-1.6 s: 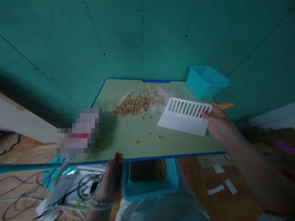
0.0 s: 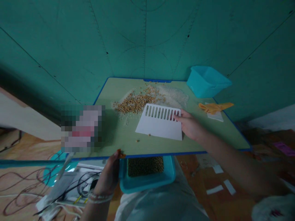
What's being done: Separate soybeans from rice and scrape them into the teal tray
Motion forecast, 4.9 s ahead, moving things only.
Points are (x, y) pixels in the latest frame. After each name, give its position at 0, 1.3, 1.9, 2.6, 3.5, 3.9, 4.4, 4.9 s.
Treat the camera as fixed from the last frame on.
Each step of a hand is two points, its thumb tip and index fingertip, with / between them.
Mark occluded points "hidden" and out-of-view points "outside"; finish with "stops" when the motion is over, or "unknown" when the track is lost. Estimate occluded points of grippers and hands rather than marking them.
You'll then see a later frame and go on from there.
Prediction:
white slotted plastic scraper: (160, 122) (174, 109) (168, 108) (149, 116) (159, 135) (166, 103) (158, 106) (155, 114)
left hand: (120, 151)/(124, 146) (120, 151)/(120, 151) (120, 151)/(122, 150) stops
right hand: (172, 116)/(173, 113) (185, 106)/(187, 103) (181, 104)/(183, 102) (160, 108)/(160, 105) (172, 124)/(170, 122) (178, 99)/(180, 97) (169, 101)/(170, 98) (166, 107)/(167, 105)

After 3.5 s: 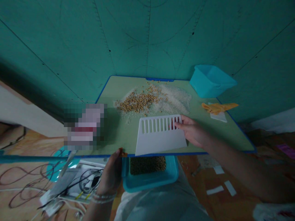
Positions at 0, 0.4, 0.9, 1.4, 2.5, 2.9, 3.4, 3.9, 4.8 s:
white slotted plastic scraper: (161, 134) (169, 102) (161, 105) (157, 113) (161, 121) (154, 106) (151, 107) (129, 112) (133, 121)
right hand: (174, 124)/(173, 121) (181, 99)/(183, 96) (171, 100)/(173, 97) (169, 107)/(169, 104) (176, 115)/(177, 113) (165, 101)/(167, 98) (163, 102)/(164, 99) (139, 101)/(139, 98) (143, 108)/(143, 104)

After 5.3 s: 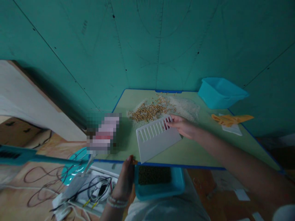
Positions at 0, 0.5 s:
white slotted plastic scraper: (157, 138) (195, 133)
right hand: (166, 125)/(166, 122) (212, 130)/(211, 126)

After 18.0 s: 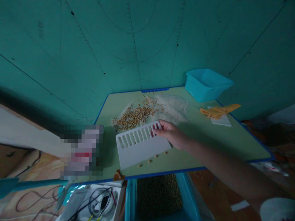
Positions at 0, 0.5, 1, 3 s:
white slotted plastic scraper: (142, 144) (144, 148) (145, 152) (199, 148)
teal tray with beans: hidden hidden (165, 199) (165, 191)
right hand: (153, 133)/(153, 130) (155, 135)/(153, 129) (154, 139)/(152, 135) (221, 158)/(212, 152)

